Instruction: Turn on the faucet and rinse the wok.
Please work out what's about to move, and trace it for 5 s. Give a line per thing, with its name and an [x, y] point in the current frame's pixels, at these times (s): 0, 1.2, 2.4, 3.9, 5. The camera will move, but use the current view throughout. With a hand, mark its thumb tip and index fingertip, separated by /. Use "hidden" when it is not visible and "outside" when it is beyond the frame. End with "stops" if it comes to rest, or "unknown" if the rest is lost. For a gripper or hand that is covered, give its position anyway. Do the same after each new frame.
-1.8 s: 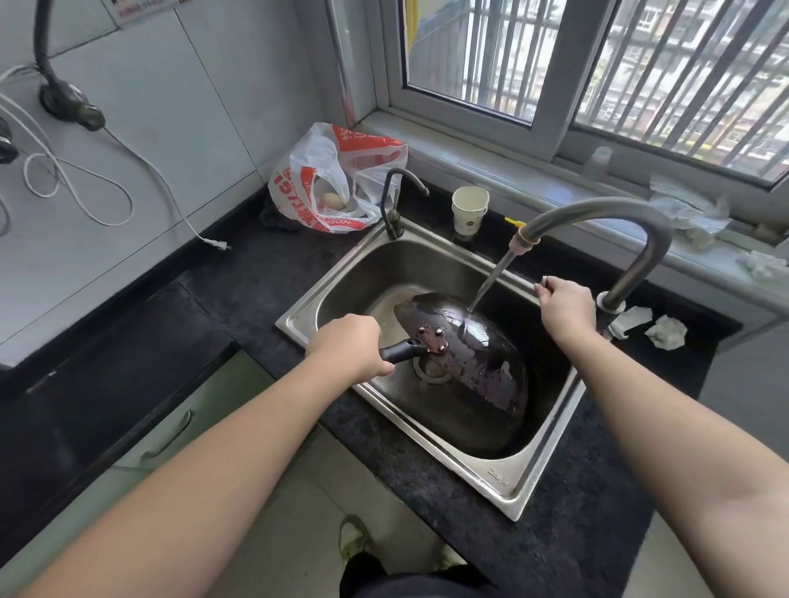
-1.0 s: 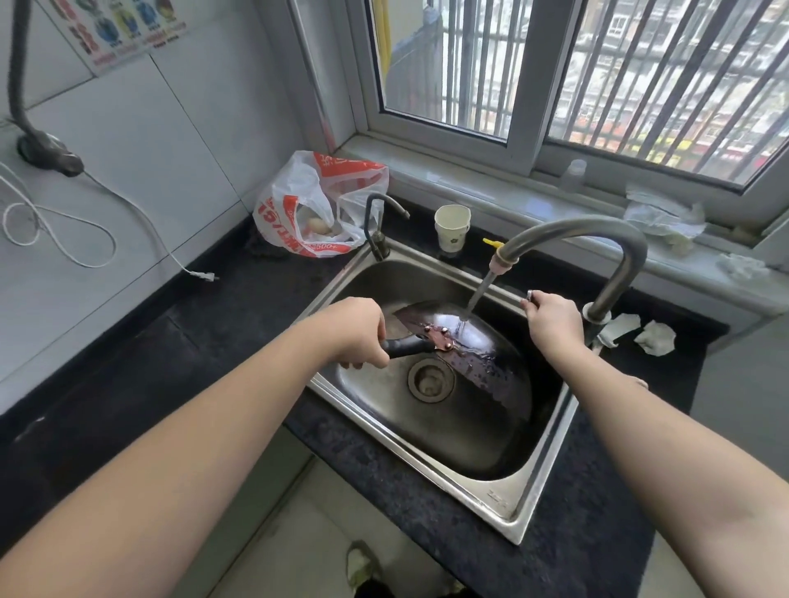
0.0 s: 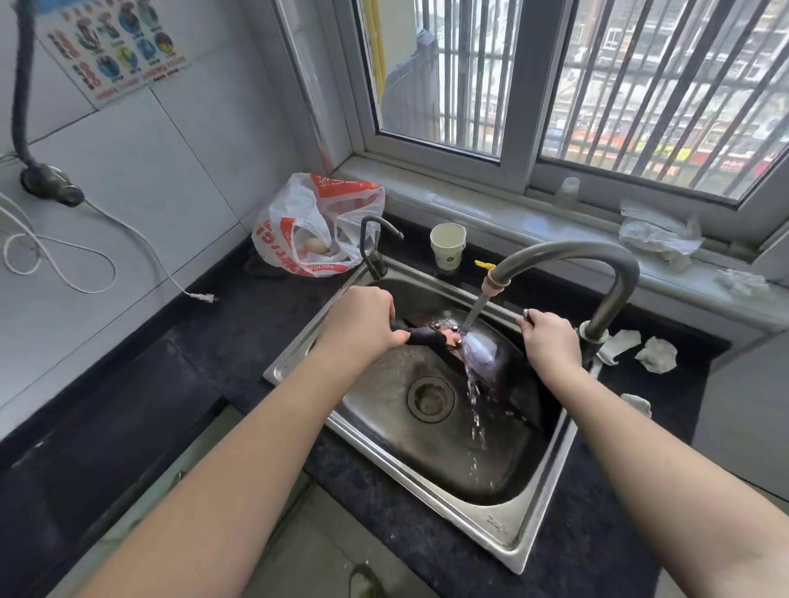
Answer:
black wok with a long handle: [481, 358] [457, 390] [457, 382] [436, 418] [425, 398]
left hand: [408, 326]/[391, 311] [367, 367]/[361, 351] [364, 372]/[351, 359] [364, 493]/[347, 500] [374, 498]/[358, 514]

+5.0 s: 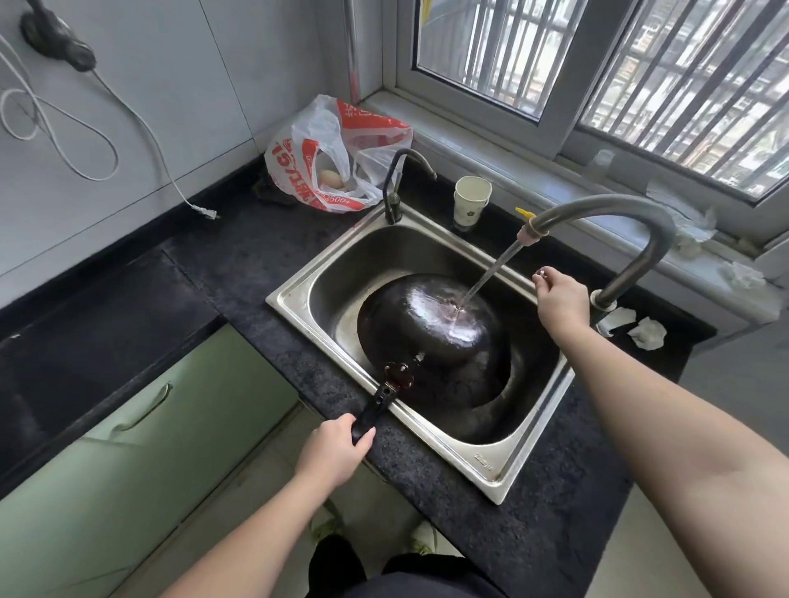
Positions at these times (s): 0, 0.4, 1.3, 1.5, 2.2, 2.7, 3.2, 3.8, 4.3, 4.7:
black wok with a long handle: [433, 342] [433, 340] [439, 337] [442, 338] [457, 332] [456, 337] [444, 334] [414, 322] stops
left hand: [372, 426]/[355, 439] [373, 425]/[354, 426] [373, 419]/[347, 437] [374, 445]/[354, 439] [378, 428]/[365, 417] [397, 449]/[393, 451] [391, 426]/[375, 441] [346, 399]/[328, 400] [334, 419]/[323, 411] [337, 420]/[332, 412]

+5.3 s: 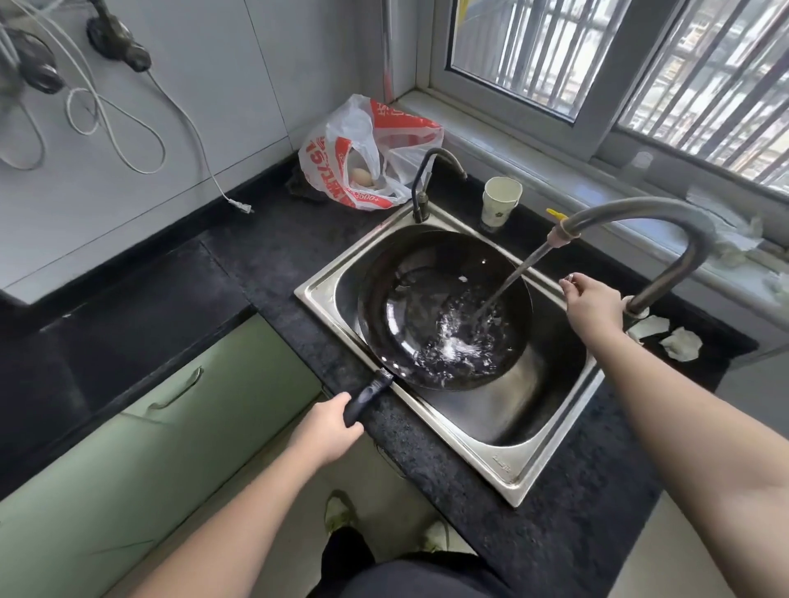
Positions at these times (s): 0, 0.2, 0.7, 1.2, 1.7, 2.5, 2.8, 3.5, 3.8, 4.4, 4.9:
black wok with a long handle: [446, 311] [443, 313] [446, 313] [449, 319] [440, 309] [453, 319] [454, 326] [447, 317] stops
metal faucet lever: [570, 282] [571, 282] [571, 283] [571, 283] [571, 283] [572, 282] [572, 282] [572, 283] [571, 283] [579, 285] [586, 291]
left hand: [356, 422]/[349, 416] [354, 416]/[348, 410] [355, 420]/[347, 415] [350, 415]/[343, 409] [354, 420]/[350, 417] [352, 417]/[344, 413] [352, 414]/[345, 408] [356, 417]/[348, 413] [380, 414]/[353, 421] [369, 415]/[348, 418] [366, 414]/[345, 421]
right hand: [565, 279]/[563, 288] [565, 280]/[562, 288] [564, 280]/[564, 283] [565, 280]/[562, 290] [565, 282]/[563, 289] [565, 281]/[565, 286] [566, 281]/[567, 290] [567, 281]/[565, 289] [566, 281]/[565, 288] [575, 278]/[571, 294] [585, 296]/[587, 302]

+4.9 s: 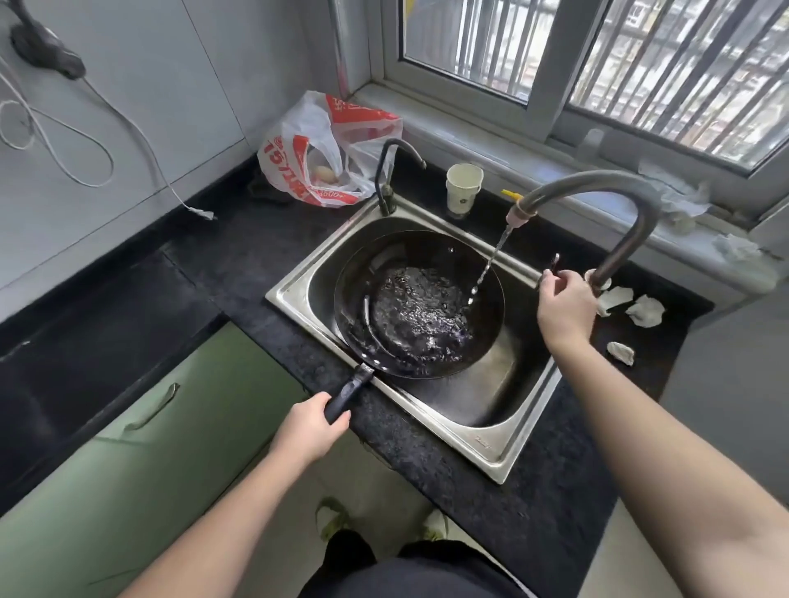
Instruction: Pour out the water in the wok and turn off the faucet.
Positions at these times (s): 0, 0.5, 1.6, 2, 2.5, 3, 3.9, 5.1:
black wok with a long handle: [419, 305] [412, 304] [403, 306] [401, 307] [401, 315] [402, 304] [399, 293] [401, 302]
left hand: [347, 411]/[327, 420] [342, 420]/[328, 419] [334, 422]/[328, 417] [332, 420]/[327, 420] [327, 410]/[318, 409] [321, 423]/[310, 424] [323, 412]/[314, 416] [325, 411]/[312, 413]
right hand: [549, 272]/[553, 279] [392, 372]/[390, 381] [343, 377]/[349, 395] [339, 384]/[337, 385] [336, 371]/[326, 382] [333, 382]/[318, 391] [333, 372]/[320, 382] [332, 371]/[320, 380]

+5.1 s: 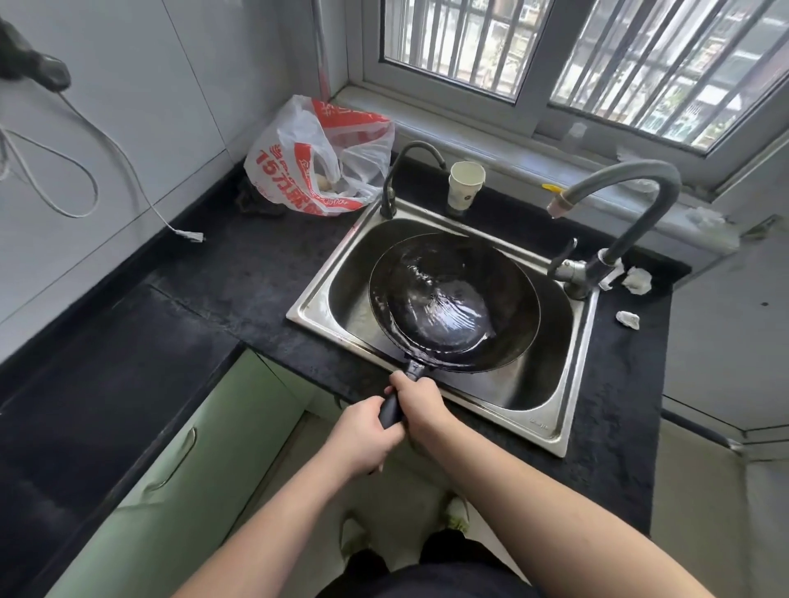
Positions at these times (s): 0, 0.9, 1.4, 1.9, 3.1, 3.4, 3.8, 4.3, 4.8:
black wok with a long handle: [455, 302] [454, 298] [440, 284] [439, 283] [441, 283] [448, 286] [455, 288] stops
left hand: [403, 422]/[390, 427] [405, 423]/[389, 430] [383, 423]/[374, 410] [385, 429]/[378, 419] [400, 443]/[393, 443] stops
right hand: [389, 382]/[382, 393] [388, 382]/[384, 396] [368, 366]/[376, 381] [367, 377]/[380, 384] [386, 389]/[392, 398] [389, 390]/[394, 400] [392, 392]/[399, 399] stops

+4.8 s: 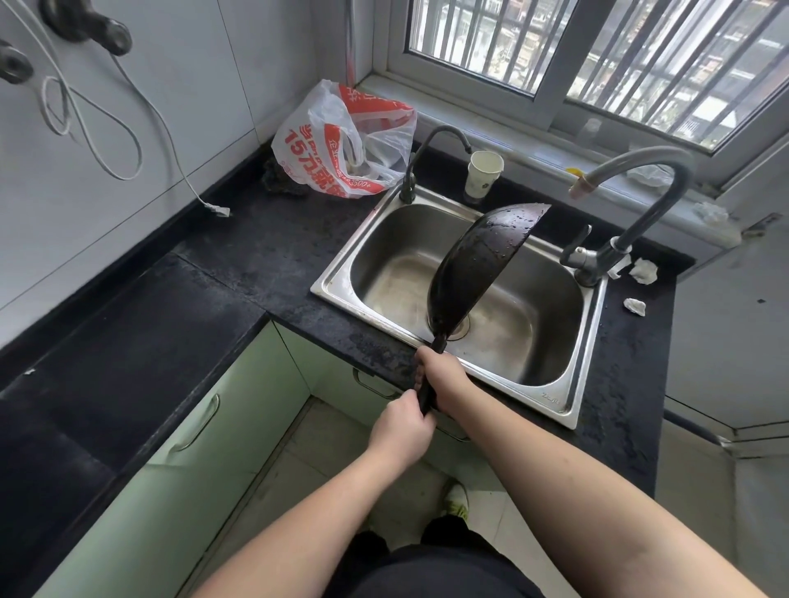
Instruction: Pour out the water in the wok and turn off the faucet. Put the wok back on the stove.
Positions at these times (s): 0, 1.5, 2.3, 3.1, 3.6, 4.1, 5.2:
black wok with a long handle: [481, 268] [481, 273] [482, 263] [459, 249] [490, 227] [490, 156] [379, 263]
left hand: [429, 407]/[420, 410] [436, 399]/[427, 401] [420, 398]/[408, 398] [417, 391]/[402, 410] [422, 379]/[404, 400] [434, 363]/[422, 393] [428, 547]/[424, 548]
right hand: [416, 362]/[422, 363] [421, 356]/[428, 356] [406, 344]/[419, 351] [391, 335]/[400, 347] [404, 318]/[409, 335] [408, 277]/[409, 308] [353, 469]/[384, 464]

